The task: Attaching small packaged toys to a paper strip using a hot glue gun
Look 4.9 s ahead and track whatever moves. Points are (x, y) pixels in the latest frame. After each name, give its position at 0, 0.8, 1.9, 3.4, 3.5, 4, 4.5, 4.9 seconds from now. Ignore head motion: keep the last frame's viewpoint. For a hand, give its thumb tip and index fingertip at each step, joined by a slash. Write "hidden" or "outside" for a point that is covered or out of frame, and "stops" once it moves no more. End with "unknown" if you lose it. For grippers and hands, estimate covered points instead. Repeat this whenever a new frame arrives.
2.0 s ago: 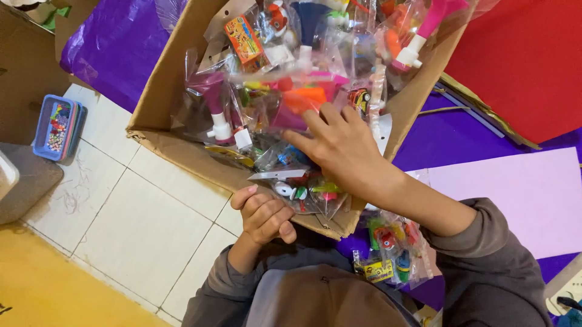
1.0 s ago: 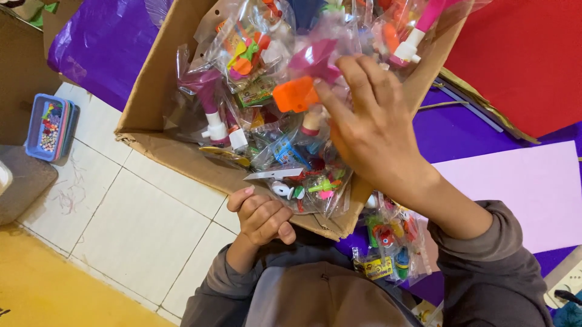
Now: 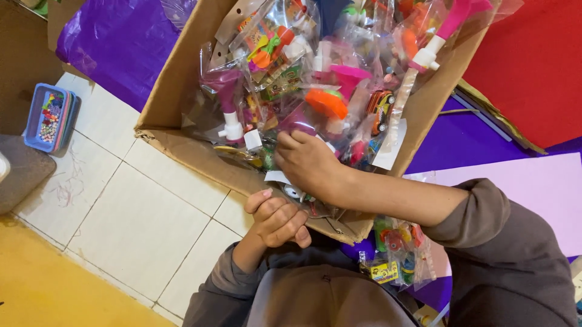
bagged pink ball toy with green piece and white header: hidden hidden hidden (397, 188) (422, 204) (483, 290) (459, 263) (450, 278)
left hand: (305, 230)/(305, 218) (306, 230)/(304, 217) (308, 228)/(305, 217) (314, 252)/(328, 241) (337, 288)/(350, 272) (457, 290)/(459, 256) (432, 242)/(429, 208) (428, 258)/(435, 223)
right hand: (283, 162)/(283, 160) (289, 154)/(282, 148) (280, 140)/(277, 138) (462, 169)/(441, 152) (486, 196)/(470, 177) (541, 296)/(523, 268) (495, 293)/(518, 257) (469, 291)/(466, 279)

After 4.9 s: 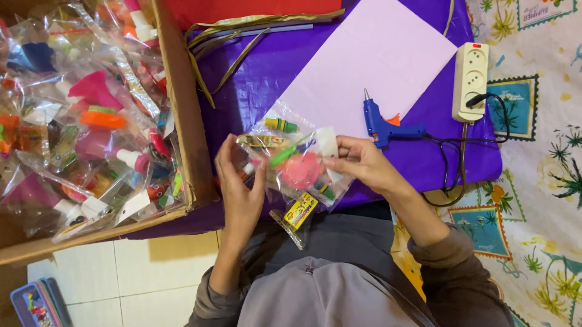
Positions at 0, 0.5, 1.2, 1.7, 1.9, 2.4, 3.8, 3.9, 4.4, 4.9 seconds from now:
blue hot glue gun: (380, 124) (380, 124) (363, 132) (337, 129) stops
bagged pink ball toy with green piece and white header: (298, 165) (286, 182) (274, 158) (292, 169) stops
left hand: (266, 165)/(231, 137) (274, 157)/(272, 138) (258, 128)/(261, 116) (298, 144)/(298, 128) stops
right hand: (324, 162)/(320, 154) (385, 141)/(373, 120) (366, 138)/(365, 123) (348, 141)/(340, 126) (344, 144)/(341, 129) (342, 140)/(341, 128) (344, 141)/(337, 126) (342, 143)/(337, 126) (347, 142)/(342, 129) (344, 141)/(343, 131)

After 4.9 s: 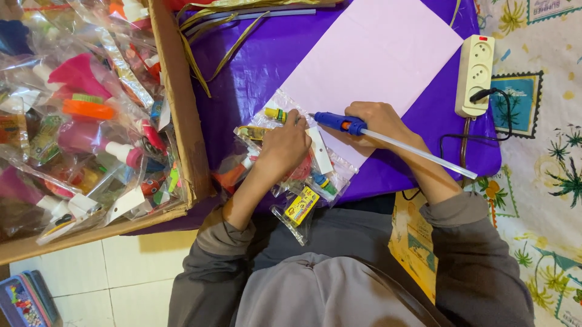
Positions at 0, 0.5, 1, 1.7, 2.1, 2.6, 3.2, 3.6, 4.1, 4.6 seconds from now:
blue hot glue gun: (342, 124) (343, 123) (346, 123) (343, 123) (351, 104) (338, 103) (342, 103) (343, 102) (357, 96) (359, 96)
bagged pink ball toy with green piece and white header: (296, 163) (297, 163) (297, 163) (298, 161) (305, 152) (307, 149) stops
left hand: (305, 135)/(302, 123) (305, 136)/(301, 122) (305, 135)/(301, 123) (305, 136)/(301, 124) (298, 124)/(300, 108) (295, 138)/(301, 104) (298, 138)/(304, 116) stops
right hand: (348, 135)/(348, 124) (350, 134)/(348, 123) (355, 135)/(351, 124) (356, 136)/(357, 130) (338, 127)/(345, 115) (327, 123)/(337, 114) (339, 118)/(344, 112) (341, 119)/(345, 112) (345, 109)/(347, 104) (343, 113)/(342, 110)

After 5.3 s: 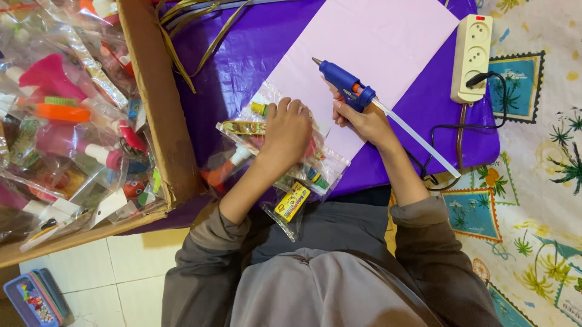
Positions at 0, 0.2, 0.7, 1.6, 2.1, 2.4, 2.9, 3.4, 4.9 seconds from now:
blue hot glue gun: (347, 85) (348, 86) (349, 86) (348, 87) (385, 97) (383, 139) (341, 127) stops
bagged pink ball toy with green piece and white header: (305, 143) (306, 144) (305, 144) (281, 143) (289, 138) (287, 130) (288, 127) (287, 127) (284, 129)
left hand: (306, 123)/(305, 111) (312, 122)/(303, 114) (309, 123)/(301, 110) (321, 142)/(304, 122) (318, 121)/(300, 124) (306, 107)/(296, 116) (303, 100)/(300, 109) (297, 100)/(296, 114) (300, 103)/(299, 116)
right hand: (332, 103)/(331, 102) (331, 104)/(331, 106) (332, 103)/(331, 106) (330, 105)/(330, 101) (366, 111)/(364, 106) (365, 143)/(366, 151) (341, 137)/(349, 140) (336, 140)/(348, 139) (339, 143)/(351, 142)

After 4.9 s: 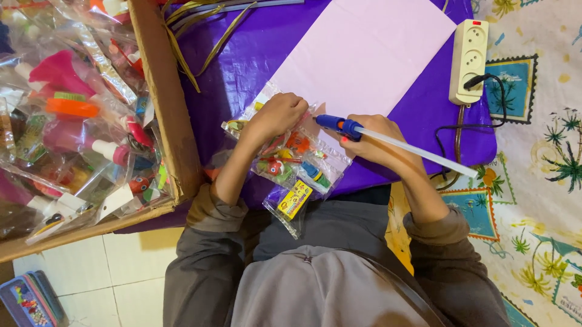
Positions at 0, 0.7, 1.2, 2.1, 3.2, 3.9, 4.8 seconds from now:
blue hot glue gun: (339, 126) (379, 119) (376, 121) (373, 123) (387, 118) (354, 127) (350, 130)
bagged pink ball toy with green piece and white header: (286, 128) (290, 144) (286, 143) (282, 144) (285, 143) (292, 136) (293, 135)
left hand: (302, 103)/(301, 115) (327, 140)/(310, 116) (319, 145)/(309, 117) (321, 147)/(308, 117) (320, 129)/(307, 124) (320, 115)/(313, 117) (320, 114)/(313, 117)
right hand: (341, 141)/(352, 141) (368, 130)/(371, 139) (364, 133)/(367, 136) (359, 133)/(363, 141) (372, 124)/(374, 135) (346, 142)/(356, 145) (347, 142)/(352, 143)

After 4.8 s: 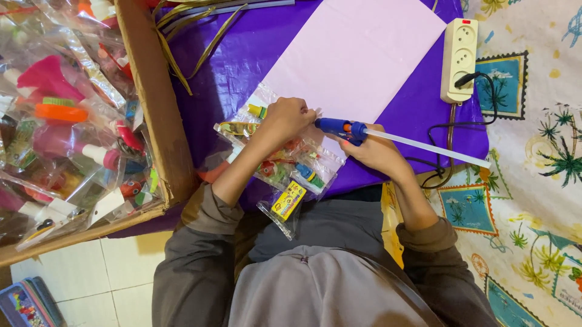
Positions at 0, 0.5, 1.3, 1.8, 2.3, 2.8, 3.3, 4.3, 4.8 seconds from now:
blue hot glue gun: (343, 130) (345, 129) (349, 122) (384, 127) (375, 127) (379, 131) (365, 137) (345, 137) (348, 138)
bagged pink ball toy with green piece and white header: (286, 136) (286, 137) (282, 139) (279, 146) (278, 146) (279, 145) stops
left hand: (313, 114)/(306, 118) (315, 113)/(307, 117) (316, 120)/(306, 122) (319, 148)/(306, 122) (317, 137)/(307, 127) (314, 141)/(310, 128) (315, 125)/(310, 129) stops
right hand: (341, 141)/(345, 143) (345, 140)/(348, 142) (348, 141)/(360, 132) (376, 142)/(384, 149) (362, 142)/(374, 151) (364, 144)/(374, 152) (343, 145)/(348, 145) (344, 152)/(352, 154) (348, 152)/(355, 154)

